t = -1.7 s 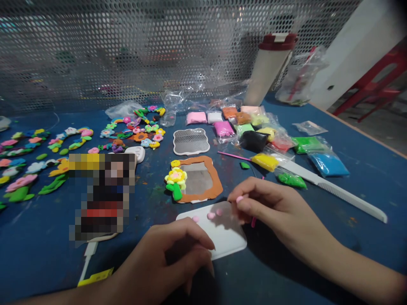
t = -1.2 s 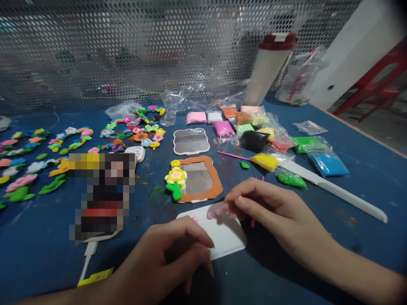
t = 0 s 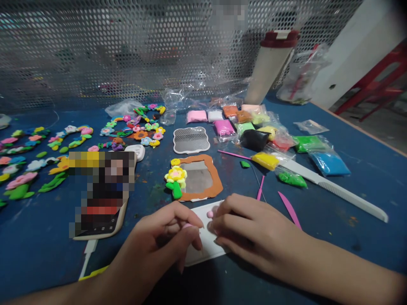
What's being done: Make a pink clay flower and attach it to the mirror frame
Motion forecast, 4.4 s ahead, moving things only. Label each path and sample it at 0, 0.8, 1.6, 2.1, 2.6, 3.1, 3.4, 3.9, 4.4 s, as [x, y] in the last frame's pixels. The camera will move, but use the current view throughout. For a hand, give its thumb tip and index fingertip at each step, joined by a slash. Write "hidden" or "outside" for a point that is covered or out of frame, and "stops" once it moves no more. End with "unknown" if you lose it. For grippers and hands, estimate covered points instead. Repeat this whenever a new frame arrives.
large pink clay lump: [187, 226] [209, 249] [189, 224] [185, 218] [187, 216] [203, 230] [208, 238] [197, 223] [189, 222]
small pink clay petal: hidden hidden [241, 214] [243, 200] [237, 197] [230, 227] [223, 237] [238, 215] [241, 204]
left hand: [200, 223]/[201, 235] [219, 255]/[216, 220] [199, 225]/[197, 220] [192, 216]/[194, 221] [195, 216]/[196, 215] [208, 232]/[211, 209] [212, 243]/[222, 219] [195, 228]/[207, 221] [198, 228]/[198, 226]
right hand: [222, 236]/[213, 237] [217, 257]/[206, 251] [237, 216]/[235, 220] [231, 201]/[237, 202] [231, 202]/[224, 205] [222, 230]/[222, 234] [217, 240]/[212, 244] [230, 220]/[228, 229] [228, 202]/[238, 206]

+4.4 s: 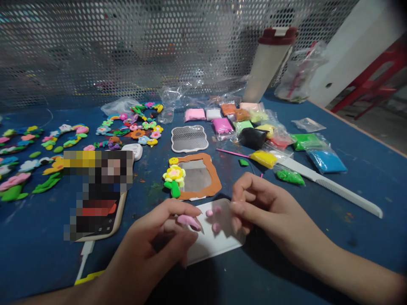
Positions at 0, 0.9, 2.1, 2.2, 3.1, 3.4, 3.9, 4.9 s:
large pink clay lump: [188, 222] [186, 224] hidden hidden hidden [199, 241] [198, 243] [198, 248]
small pink clay petal: hidden hidden [194, 213] [194, 213] [194, 213] [194, 213] [194, 213] [196, 225]
small pink clay petal: [240, 203] [245, 184] [239, 211] [239, 211] [229, 222] stops
left hand: [197, 228]/[197, 226] [196, 222]/[199, 241] [205, 270]/[205, 252] [206, 269]/[205, 250] [194, 251]/[206, 248] [194, 250]/[203, 252] [207, 253]/[201, 246] [194, 225]/[191, 224]
right hand: [228, 201]/[238, 204] [240, 183]/[235, 189] [231, 213]/[232, 218] [231, 214]/[230, 219] [231, 223]/[222, 220] [229, 224]/[223, 220] [236, 201]/[227, 209] [227, 203]/[219, 210]

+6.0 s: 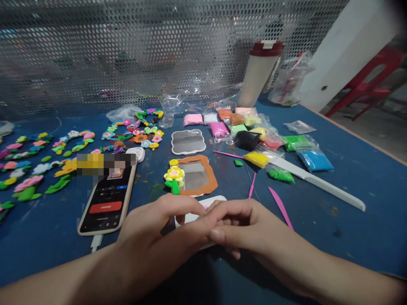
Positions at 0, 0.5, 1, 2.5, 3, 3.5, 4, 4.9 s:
small pink clay petal: hidden hidden [212, 229] hidden [197, 215] [196, 212] [195, 211] hidden
left hand: [199, 230]/[210, 222] [198, 229]/[207, 233] [205, 233]/[215, 217] unknown
right hand: [206, 233]/[200, 236] [206, 241]/[198, 232] [205, 239]/[205, 234] [212, 221]/[204, 215] [234, 181]/[231, 179] [232, 184]/[229, 182] [229, 186]/[227, 187] [209, 202]/[204, 204]

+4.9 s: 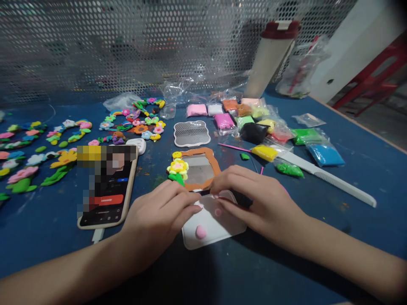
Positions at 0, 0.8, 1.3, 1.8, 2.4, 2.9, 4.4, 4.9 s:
small pink clay petal: hidden [236, 212] [238, 207] [250, 214] [236, 207] [225, 202] [209, 196] [212, 196]
left hand: [197, 204]/[199, 202] [217, 205]/[216, 221] [247, 202]/[243, 220] [238, 196]/[238, 221] [228, 190]/[228, 201] [234, 204]/[231, 217] unknown
right hand: [218, 197]/[213, 199] [235, 220]/[232, 209] [240, 213]/[235, 200] [243, 213]/[248, 217] [234, 213]/[219, 187] [229, 209]/[217, 191] [209, 196]/[204, 197] [213, 195]/[205, 196]

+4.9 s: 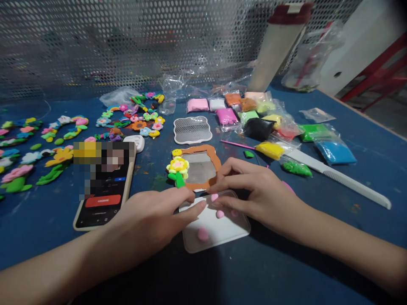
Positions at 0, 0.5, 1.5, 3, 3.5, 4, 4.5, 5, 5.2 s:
small pink clay petal: hidden hidden [195, 201] hidden [197, 206] [208, 200] [221, 193] [224, 199] [223, 200]
left hand: [184, 215]/[203, 208] [185, 205]/[196, 202] [193, 205]/[197, 196] [195, 214]/[199, 209] [194, 210]/[201, 199] [208, 204]/[216, 181] [210, 203]/[216, 182] [226, 200]/[233, 217] [225, 200]/[229, 218]
right hand: [215, 198]/[207, 198] [211, 207]/[204, 203] [221, 206]/[214, 214] unknown

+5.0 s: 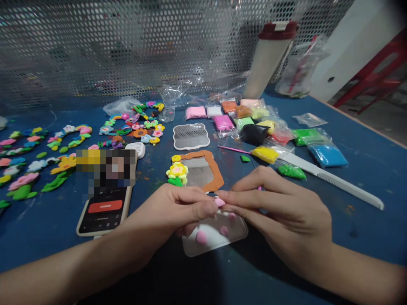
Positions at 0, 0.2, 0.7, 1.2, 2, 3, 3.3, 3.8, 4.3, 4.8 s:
small pink clay petal: [219, 202] [218, 203] [217, 205] [220, 203] hidden hidden hidden hidden [204, 201] [200, 212]
small pink clay petal: [222, 206] [222, 206] [222, 206] [222, 206] [222, 206] [216, 201] [214, 199] [212, 203] [212, 201] [207, 212]
left hand: [221, 203]/[228, 219] [220, 202]/[225, 220] [217, 201]/[211, 229] [222, 203]/[218, 227] [210, 193]/[201, 214] [207, 198]/[204, 201] [204, 197]/[202, 197] [212, 201]/[206, 194] [204, 191]/[204, 208] [190, 201]/[182, 211]
right hand: [230, 205]/[218, 201] [228, 204]/[216, 200] [219, 206]/[210, 195] [221, 202]/[212, 197] [224, 205]/[217, 179] [214, 205]/[211, 211] [215, 202]/[214, 202] [214, 205]/[211, 201] [210, 202]/[209, 203] [209, 210]/[204, 215]

